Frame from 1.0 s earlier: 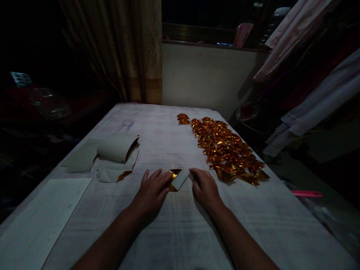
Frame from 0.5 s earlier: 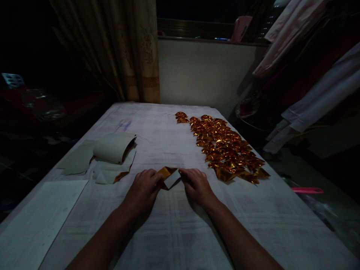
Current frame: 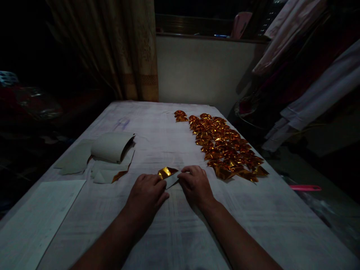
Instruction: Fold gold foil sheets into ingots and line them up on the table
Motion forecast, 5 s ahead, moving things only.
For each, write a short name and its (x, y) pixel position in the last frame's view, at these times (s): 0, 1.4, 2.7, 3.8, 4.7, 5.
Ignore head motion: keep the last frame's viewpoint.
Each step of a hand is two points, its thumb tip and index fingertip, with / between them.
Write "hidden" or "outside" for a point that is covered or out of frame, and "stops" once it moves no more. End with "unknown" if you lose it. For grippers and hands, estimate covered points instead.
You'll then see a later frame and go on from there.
left hand: (165, 193)/(165, 190) (162, 201)/(176, 186) (164, 200)/(174, 187) (165, 201)/(174, 187) (155, 184)/(157, 183) (157, 187)/(159, 183)
right hand: (180, 178)/(177, 178) (176, 184)/(175, 183) (178, 182)/(177, 183) (176, 184)/(175, 184) (174, 190)/(170, 183) (172, 192)/(169, 181)

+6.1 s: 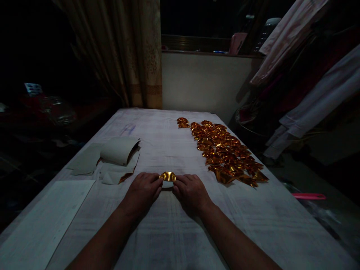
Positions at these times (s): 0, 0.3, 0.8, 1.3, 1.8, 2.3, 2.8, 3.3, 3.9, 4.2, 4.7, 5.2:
folded gold foil ingot: (168, 179) (169, 179) (168, 177) (169, 176) (170, 176) (166, 176) (167, 175) (171, 175) (168, 174) (165, 175) (164, 172) (169, 169)
left hand: (159, 186)/(164, 183) (158, 184)/(164, 179) (159, 180)/(158, 183) (159, 176)/(156, 180) (158, 177)/(164, 173) (158, 177)/(162, 170) (158, 179)/(163, 168) (165, 188)/(167, 175) (159, 185)/(163, 175) (158, 179)/(159, 177) (157, 171)/(158, 171) (161, 164)/(160, 168)
right hand: (174, 186)/(172, 184) (176, 184)/(172, 182) (178, 178)/(177, 181) (177, 176)/(179, 178) (181, 175)/(178, 174) (170, 189)/(169, 174) (174, 187)/(174, 172) (175, 187)/(175, 172) (177, 183)/(176, 171) (175, 182)/(173, 171) (174, 171)/(170, 171) (178, 168)/(173, 167)

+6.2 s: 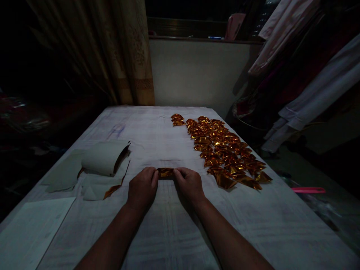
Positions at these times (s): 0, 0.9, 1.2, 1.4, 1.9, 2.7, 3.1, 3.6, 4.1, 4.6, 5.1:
folded gold foil ingot: (165, 173) (165, 174) (167, 160) (173, 141) (178, 126) (178, 125) (177, 125) (178, 125) (174, 123) (178, 125) (178, 125)
left hand: (155, 172)/(156, 176) (155, 171)/(156, 175) (155, 168)/(155, 173) (149, 164)/(151, 171) (147, 163)/(150, 173) (148, 164)/(151, 173) (148, 164)/(151, 174) (148, 164)/(151, 174) (148, 164)/(151, 174) (149, 165)/(151, 171) (116, 162)/(103, 154)
right hand: (175, 171)/(170, 173) (175, 173)/(171, 176) (179, 160)/(177, 162) (183, 140)/(182, 142) (186, 126)/(188, 128) (187, 126)/(188, 128) (186, 124)/(187, 126) (186, 124)/(187, 126) (175, 133)/(175, 134) (172, 166)/(169, 165) (178, 173)/(173, 170)

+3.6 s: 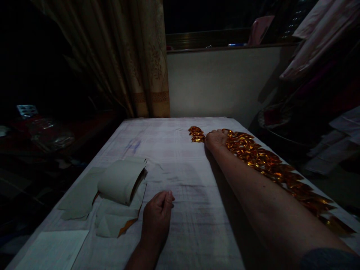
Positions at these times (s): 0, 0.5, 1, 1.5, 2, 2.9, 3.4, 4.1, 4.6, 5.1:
gold foil sheet with pale backing: (121, 180) (121, 180) (121, 180) (123, 177) (124, 177) (158, 202) (179, 208) (178, 208) (179, 208) (180, 215)
left hand: (170, 192)/(173, 203) (171, 192)/(173, 203) (172, 196)/(173, 201) (134, 186)/(121, 175) (133, 187)/(129, 178) (150, 187)/(151, 186) (164, 194)/(167, 194) (181, 226)/(182, 231) (167, 203)/(169, 190) (170, 213)/(175, 209)
right hand: (208, 138)/(208, 140) (197, 149)/(196, 150) (197, 193)/(193, 189) (205, 204)/(198, 197) (204, 203)/(197, 196) (204, 199)/(196, 191) (204, 200)/(196, 196) (201, 203)/(193, 194) (191, 217)/(191, 198) (183, 260)/(180, 226)

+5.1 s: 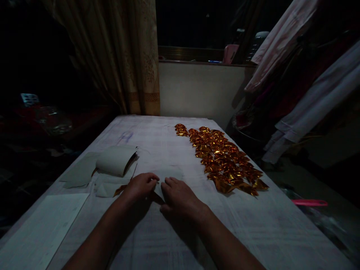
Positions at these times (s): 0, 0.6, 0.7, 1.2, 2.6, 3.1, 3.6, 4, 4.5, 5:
gold foil sheet with pale backing: (161, 184) (164, 189) (164, 188) (165, 183) (167, 185) (168, 185) (170, 185) (168, 185) (168, 184) (171, 185)
left hand: (154, 181)/(158, 181) (157, 188)/(154, 194) (156, 186)/(153, 192) (159, 180)/(157, 178) (160, 177)/(156, 182) (160, 180)/(158, 180) (165, 184)/(163, 185) (166, 186)/(163, 184) (164, 190)/(165, 186) (164, 192)/(165, 185)
right hand: (161, 208)/(161, 190) (174, 189)/(172, 194) (174, 185)/(172, 187) (173, 178)/(172, 172) (175, 175)/(173, 178) (177, 177)/(177, 179) (178, 178)/(179, 180) (172, 183)/(170, 184) (167, 192)/(171, 187) (180, 192)/(178, 189)

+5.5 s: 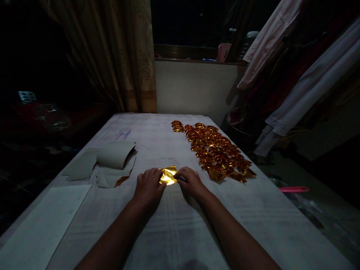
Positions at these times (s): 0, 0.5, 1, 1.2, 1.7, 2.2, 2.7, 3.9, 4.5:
left hand: (163, 183)/(164, 175) (152, 185)/(160, 174) (157, 182)/(161, 176) (157, 182)/(162, 177) (165, 196)/(170, 184) (160, 189)/(163, 188) (165, 187)/(163, 189) (160, 180)/(157, 185) (160, 181)/(156, 186)
right hand: (179, 181)/(174, 178) (180, 177)/(174, 176) (160, 190)/(162, 173) (167, 188)/(170, 171) (168, 190)/(172, 172) (170, 189)/(174, 172) (174, 189)/(172, 182) (179, 177)/(180, 181) (179, 177)/(181, 181)

